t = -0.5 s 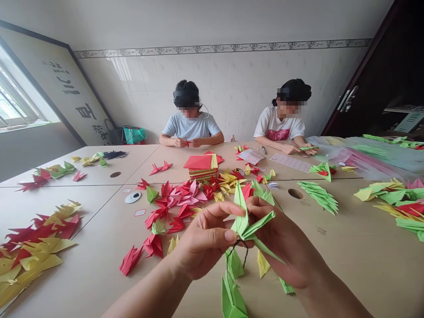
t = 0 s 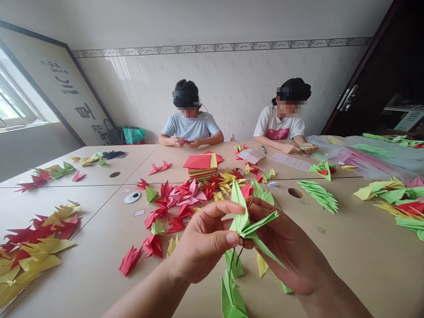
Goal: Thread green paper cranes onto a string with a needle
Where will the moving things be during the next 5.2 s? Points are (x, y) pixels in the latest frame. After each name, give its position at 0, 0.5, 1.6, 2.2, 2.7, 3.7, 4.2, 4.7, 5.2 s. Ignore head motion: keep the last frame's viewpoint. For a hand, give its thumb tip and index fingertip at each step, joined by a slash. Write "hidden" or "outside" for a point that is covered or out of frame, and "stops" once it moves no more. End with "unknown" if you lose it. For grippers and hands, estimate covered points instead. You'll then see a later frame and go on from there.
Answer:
green paper crane with spread wings: (246, 227) (245, 221) (246, 225) (245, 225) (250, 216) (254, 223) (254, 222) (253, 221) (247, 223)
folded green paper crane bundle: (233, 299) (233, 299) (233, 299) (233, 299) (233, 299) (233, 299) (233, 299) (233, 299) (243, 307)
black string: (240, 249) (234, 246) (236, 260) (235, 273) (234, 250) (240, 251) (239, 251) (238, 252) (235, 239)
left hand: (241, 236)/(242, 211) (238, 228)/(238, 206) (238, 230)/(238, 205) (239, 230)/(234, 207) (237, 216)/(237, 202) (241, 227)/(235, 211) (243, 226)/(235, 210) (242, 224)/(235, 208) (233, 220)/(231, 206)
right hand: (252, 206)/(249, 205) (252, 209)/(256, 212) (256, 207)/(253, 208) (258, 209)/(257, 210) (258, 202)/(260, 202) (264, 222)/(259, 213) (267, 203)/(264, 205) (286, 207)/(293, 210) (280, 183)/(285, 187)

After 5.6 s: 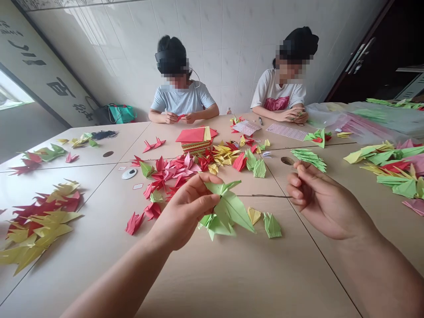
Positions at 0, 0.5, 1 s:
green paper crane with spread wings: (229, 201) (275, 284) (261, 270)
folded green paper crane bundle: (217, 224) (221, 275) (225, 271)
black string: (262, 195) (288, 257) (245, 268)
left hand: (220, 192)/(220, 184) (231, 308)/(223, 219) (221, 268)/(216, 272)
right hand: (295, 166)/(299, 168) (292, 200)/(285, 205) (272, 263)/(255, 244)

